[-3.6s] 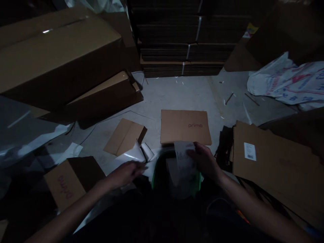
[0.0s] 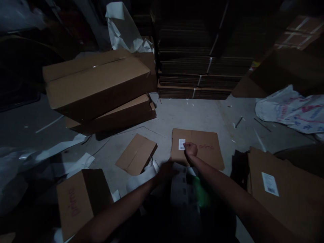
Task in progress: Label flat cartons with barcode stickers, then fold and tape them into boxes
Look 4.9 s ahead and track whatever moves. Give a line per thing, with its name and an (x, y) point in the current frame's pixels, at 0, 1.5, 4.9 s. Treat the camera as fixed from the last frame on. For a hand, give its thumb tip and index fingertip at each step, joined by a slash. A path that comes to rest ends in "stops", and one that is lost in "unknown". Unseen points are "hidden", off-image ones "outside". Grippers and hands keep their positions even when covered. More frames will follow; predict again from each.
strip of barcode labels: (182, 188) (186, 187) (192, 186)
flat brown prime carton: (197, 148) (246, 134) (298, 200)
white barcode sticker: (182, 144) (222, 143) hidden
left hand: (178, 173)/(177, 165) (182, 173)/(179, 178) (190, 182)/(188, 183)
right hand: (185, 144)/(185, 145) (273, 145)/(267, 142) (242, 175)/(238, 167)

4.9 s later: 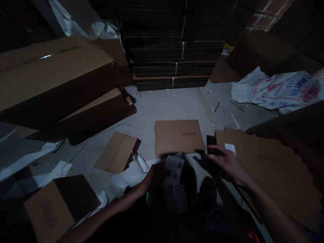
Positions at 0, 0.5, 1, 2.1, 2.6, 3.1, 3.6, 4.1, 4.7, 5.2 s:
strip of barcode labels: (173, 173) (167, 175) (160, 175) (162, 178) (162, 170) (164, 170) (164, 178) (160, 181) (164, 175) (164, 175)
flat brown prime carton: (179, 136) (179, 136) (179, 136) (179, 136) (177, 137) (178, 133) (190, 125) (178, 138) stops
left hand: (170, 170)/(170, 172) (168, 159)/(168, 163) (160, 164)/(159, 152) (159, 170)/(159, 173) (159, 160)/(157, 152) (164, 161)/(160, 164) (163, 174)/(160, 177) (161, 179)/(154, 183) (159, 164)/(155, 172) (158, 162)/(159, 162)
right hand: (213, 155)/(211, 149) (169, 157)/(169, 157) (162, 159)/(160, 160) (166, 136)/(168, 136) (195, 143)/(201, 141) (200, 141)/(206, 135) (208, 134)/(211, 122) (162, 157)/(157, 149) (160, 160)/(159, 161) (157, 160)/(157, 159)

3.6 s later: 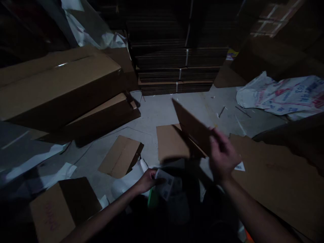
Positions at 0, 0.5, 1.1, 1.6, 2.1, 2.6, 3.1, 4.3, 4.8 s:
strip of barcode labels: (166, 184) (162, 188) (166, 182) (166, 181) (165, 181) (163, 182) (161, 182) hidden (174, 180)
flat brown prime carton: (193, 130) (181, 143) (181, 143) (181, 143) (181, 143) (181, 143) (181, 143) (176, 141) (209, 154)
white barcode sticker: hidden hidden hidden hidden hidden (168, 144) (169, 145) (160, 144) (192, 152)
left hand: (166, 180)/(162, 183) (163, 186)/(156, 189) (162, 169)/(157, 177) (161, 167)/(162, 167) (163, 171)/(164, 164) (160, 176)/(160, 177) (159, 179)/(159, 178) unknown
right hand: (212, 141)/(216, 129) (164, 162)/(159, 154) (162, 165)/(162, 166) (160, 165)/(159, 165) (164, 162)/(163, 163) (165, 143)/(167, 144) (166, 144)/(168, 145) (195, 143)/(202, 141) unknown

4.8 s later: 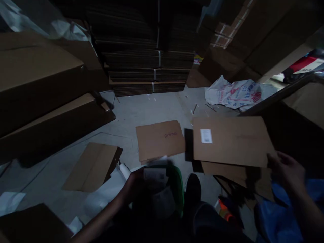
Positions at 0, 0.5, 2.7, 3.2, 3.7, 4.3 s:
strip of barcode labels: (156, 178) (165, 176) hidden (147, 180) (146, 176) (149, 186)
flat brown prime carton: (182, 147) (233, 159) stops
flat brown prime carton: (160, 140) (160, 140) (160, 140) (155, 141) (159, 132) (159, 146)
white barcode sticker: (172, 149) (222, 152) stops

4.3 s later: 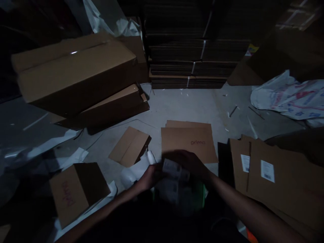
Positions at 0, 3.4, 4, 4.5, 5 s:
strip of barcode labels: (173, 179) (169, 175) (183, 176) (176, 174) (170, 173)
flat brown prime carton: (189, 144) (226, 136) (287, 188) stops
left hand: (168, 175)/(165, 175) (167, 169)/(166, 172) (180, 167)/(177, 171) (175, 163)/(173, 161) (170, 164)/(171, 162)
right hand: (175, 161)/(172, 153) (276, 143)/(279, 135) (193, 165)/(190, 157) (178, 159)/(177, 159) (177, 137)/(178, 139)

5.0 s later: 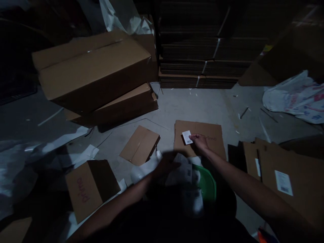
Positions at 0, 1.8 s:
flat brown prime carton: (199, 140) (207, 128)
right hand: (188, 137)/(189, 139) (236, 132)/(235, 130)

